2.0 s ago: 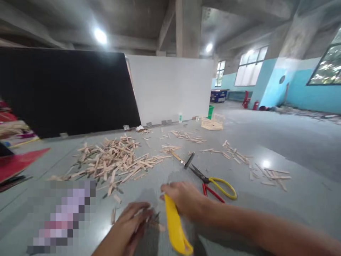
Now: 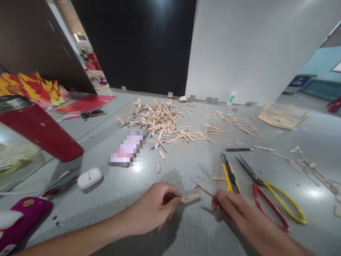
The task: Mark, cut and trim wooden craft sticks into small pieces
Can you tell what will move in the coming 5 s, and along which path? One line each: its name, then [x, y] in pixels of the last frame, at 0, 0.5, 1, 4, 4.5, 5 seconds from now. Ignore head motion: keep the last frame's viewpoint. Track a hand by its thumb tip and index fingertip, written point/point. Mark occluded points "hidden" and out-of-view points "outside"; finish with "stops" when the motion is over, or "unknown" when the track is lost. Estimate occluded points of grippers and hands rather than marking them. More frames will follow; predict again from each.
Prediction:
brass-colored tweezers: [207, 192] [204, 205] [203, 208] hidden [193, 194] [193, 196]
wooden craft stick: [191, 198] [187, 204] [189, 205] [186, 199] [187, 193] [179, 173]
left hand: [184, 200]/[180, 211] [181, 205]/[174, 214] [182, 204]/[176, 218] [176, 205]/[177, 213] [180, 199]/[179, 206] [182, 186]/[178, 206]
right hand: [218, 197]/[216, 212] [218, 212]/[206, 207] [221, 218]/[206, 209] unknown

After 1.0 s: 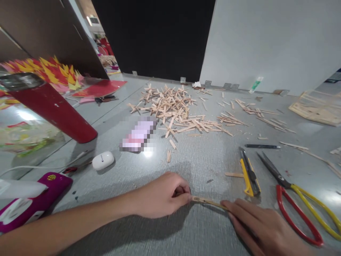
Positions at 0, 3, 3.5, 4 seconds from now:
brass-colored tweezers: [216, 206] hidden [204, 187] [206, 192]
wooden craft stick: [200, 200] [196, 191] [198, 187] [191, 166]
left hand: [193, 198]/[186, 211] [185, 196]/[186, 204] [191, 192]/[189, 198] [194, 180]/[188, 199]

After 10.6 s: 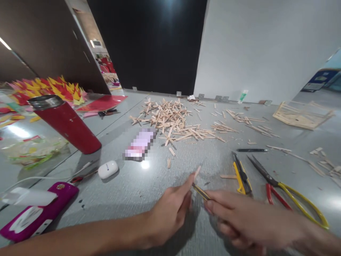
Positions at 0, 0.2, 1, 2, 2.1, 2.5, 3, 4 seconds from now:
brass-colored tweezers: [202, 193] [200, 193] [204, 184] [200, 192] [199, 192] [197, 195] [199, 193] [223, 190]
wooden craft stick: [196, 174] [196, 174] [197, 170] [197, 177] [197, 176] [197, 177] [193, 171] [188, 185]
left hand: [190, 194]/[198, 172] [190, 194]/[200, 174] [191, 183]/[187, 204] [190, 190]/[185, 205] [190, 189]/[186, 206] [190, 189]/[187, 206] [195, 184]/[190, 206] [211, 198]/[192, 195]
right hand: [203, 214]/[206, 221] [201, 215]/[199, 223] [211, 190]/[212, 202] unknown

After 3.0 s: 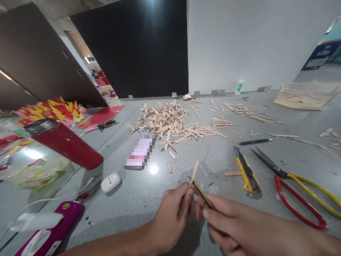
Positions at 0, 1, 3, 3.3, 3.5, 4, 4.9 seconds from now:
brass-colored tweezers: [203, 196] [229, 189] [222, 170] stops
wooden craft stick: [194, 174] [189, 190] hidden hidden hidden hidden hidden
left hand: [196, 188]/[195, 212] [212, 203]/[195, 200] unknown
right hand: [195, 211]/[196, 219] [232, 192]/[246, 207] [248, 118]/[248, 113] unknown

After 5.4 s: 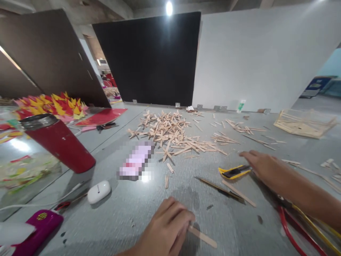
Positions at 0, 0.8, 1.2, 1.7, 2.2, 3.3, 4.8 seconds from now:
wooden craft stick: [202, 237] [203, 219] [199, 217] [195, 217] stops
black pen: [259, 160] [256, 163] [232, 197] [228, 203] stops
left hand: [183, 221]/[194, 225] [190, 236]/[200, 238] [193, 246]/[198, 242] [194, 247]/[195, 244] outside/[195, 250] [193, 255]/[195, 246] [193, 253]/[195, 237]
right hand: [252, 163]/[236, 158] [237, 160]/[233, 166] [200, 200]/[209, 213] [190, 212]/[205, 217] [191, 206]/[210, 219] [193, 205]/[211, 219] [196, 205]/[214, 220]

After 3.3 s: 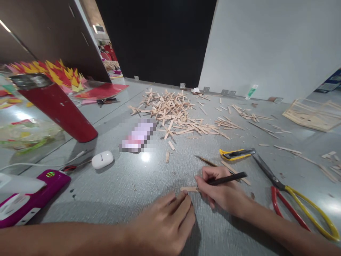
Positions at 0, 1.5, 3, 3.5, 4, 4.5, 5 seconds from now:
wooden craft stick: [191, 189] [193, 189] [194, 189] [197, 188] [197, 186] stops
black pen: [224, 180] [227, 180] [226, 179] [229, 177] [234, 172] [231, 178] [227, 177]
left hand: [190, 218]/[191, 211] [189, 216]/[192, 205] [188, 215]/[192, 204] [182, 210]/[193, 200] [181, 182]/[182, 189] [187, 205]/[196, 196] [186, 204]/[193, 196]
right hand: [193, 179]/[208, 192] [195, 180]/[211, 193] [199, 180]/[211, 192] [199, 180]/[213, 190] [204, 166]/[217, 181] [195, 174]/[207, 183] [193, 175]/[209, 187]

